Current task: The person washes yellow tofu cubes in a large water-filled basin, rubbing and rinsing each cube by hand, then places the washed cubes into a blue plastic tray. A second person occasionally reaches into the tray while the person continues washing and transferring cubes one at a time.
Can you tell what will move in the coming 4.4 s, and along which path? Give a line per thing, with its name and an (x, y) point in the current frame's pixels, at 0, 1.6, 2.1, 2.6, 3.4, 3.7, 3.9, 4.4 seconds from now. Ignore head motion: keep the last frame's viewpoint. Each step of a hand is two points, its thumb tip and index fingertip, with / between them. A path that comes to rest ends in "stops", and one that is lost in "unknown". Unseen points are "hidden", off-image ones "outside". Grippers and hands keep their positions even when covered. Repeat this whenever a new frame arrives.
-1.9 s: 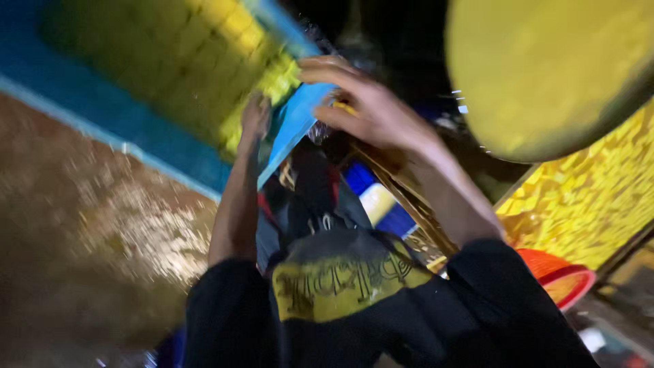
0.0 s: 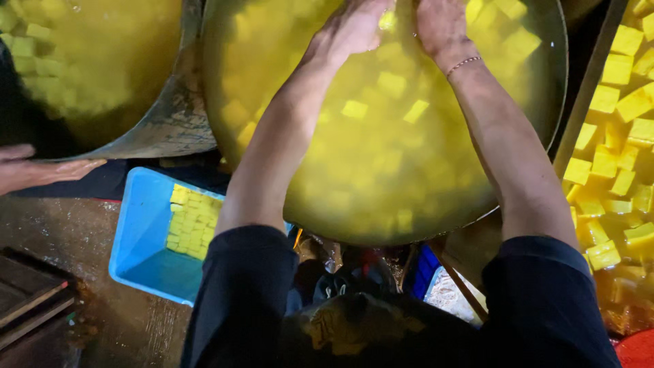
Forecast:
handful of yellow tofu cubes: (386, 20) hidden hidden (257, 182) (284, 212) (287, 217) (283, 215) hidden

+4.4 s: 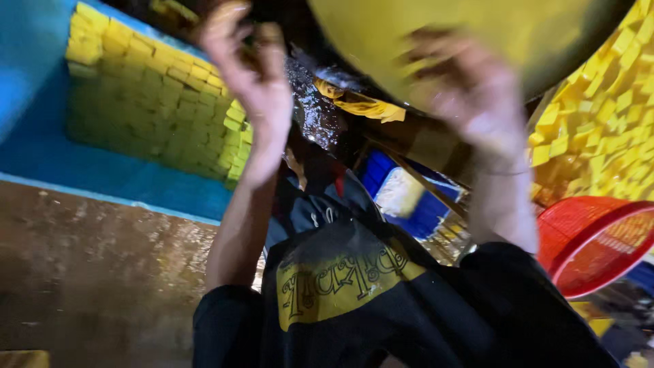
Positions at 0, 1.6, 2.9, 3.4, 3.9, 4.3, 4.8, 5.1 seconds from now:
handful of yellow tofu cubes: hidden outside hidden hidden hidden (240, 82) (237, 117) (221, 146)
left hand: (267, 37)/(243, 18) outside unknown
right hand: (418, 89)/(422, 52) outside outside outside (317, 1)/outside (231, 99)/(215, 76) (228, 129)/(217, 124) unknown

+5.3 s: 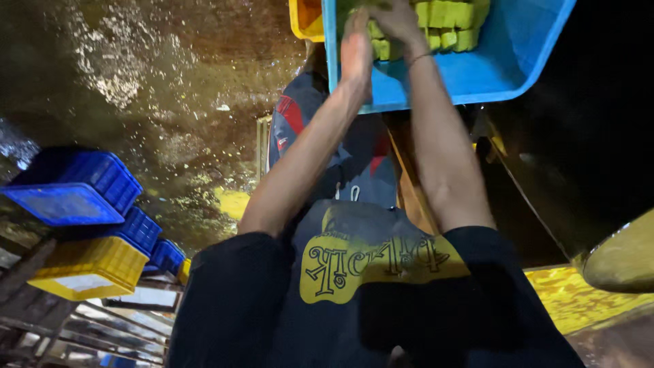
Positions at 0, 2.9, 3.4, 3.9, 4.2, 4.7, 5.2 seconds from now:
handful of yellow tofu cubes: hidden outside outside outside outside outside (588, 108)
left hand: (366, 5)/outside outside unknown

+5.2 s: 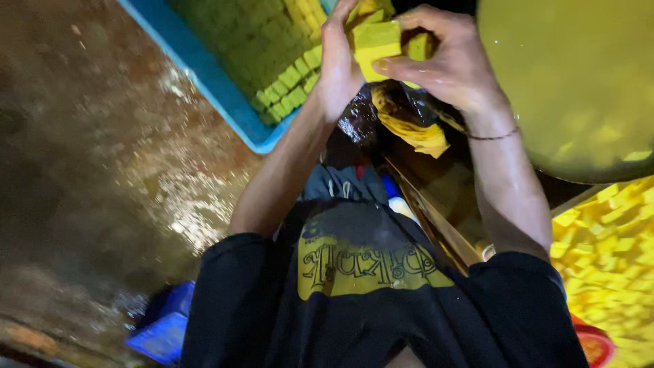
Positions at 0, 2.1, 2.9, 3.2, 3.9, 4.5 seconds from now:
handful of yellow tofu cubes: hidden hidden hidden (568, 65) (621, 29) outside
left hand: (343, 3)/(368, 3) (529, 118)/(561, 109) (530, 82)/(552, 65) (551, 73)/(571, 46) outside outside

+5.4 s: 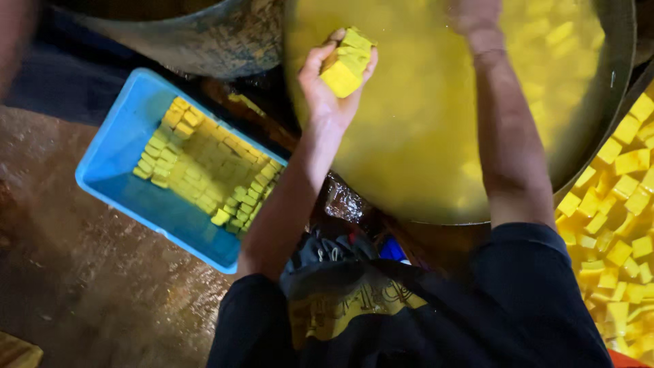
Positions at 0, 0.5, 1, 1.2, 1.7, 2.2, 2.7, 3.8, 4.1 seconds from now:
handful of yellow tofu cubes: (346, 63) (255, 121) (280, 171) (282, 183) (264, 180) hidden hidden hidden hidden
left hand: (325, 45)/(341, 34) (233, 106)/(246, 95) (273, 150)/(285, 140) (264, 167)/(282, 152) (247, 197)/(256, 192) (233, 187)/(239, 179) (402, 195)/(408, 181) (432, 100)/(434, 84) (424, 84)/(424, 78)

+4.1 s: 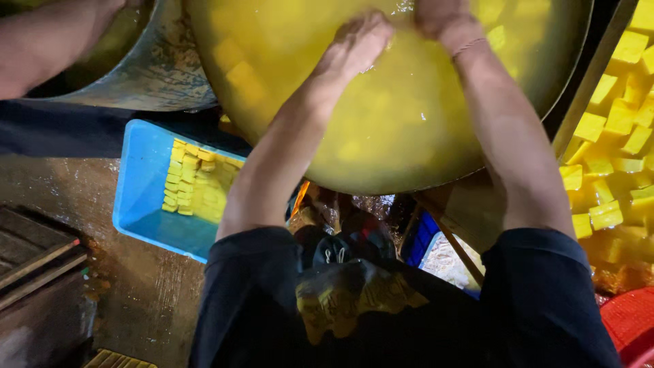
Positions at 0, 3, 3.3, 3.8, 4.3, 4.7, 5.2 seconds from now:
handful of yellow tofu cubes: hidden (232, 129) (256, 165) (263, 202) (269, 176) hidden hidden
left hand: (379, 35)/(379, 28) (218, 121)/(221, 114) (234, 155)/(234, 140) (243, 192)/(257, 179) (247, 173)/(264, 168) (244, 174)/(260, 176) (247, 140)/(234, 125)
right hand: (409, 7)/(412, 6) (251, 142)/(243, 118) (217, 187)/(205, 172) (250, 211)/(249, 197) (264, 173)/(262, 159) (265, 182)/(265, 167) (415, 163)/(414, 151)

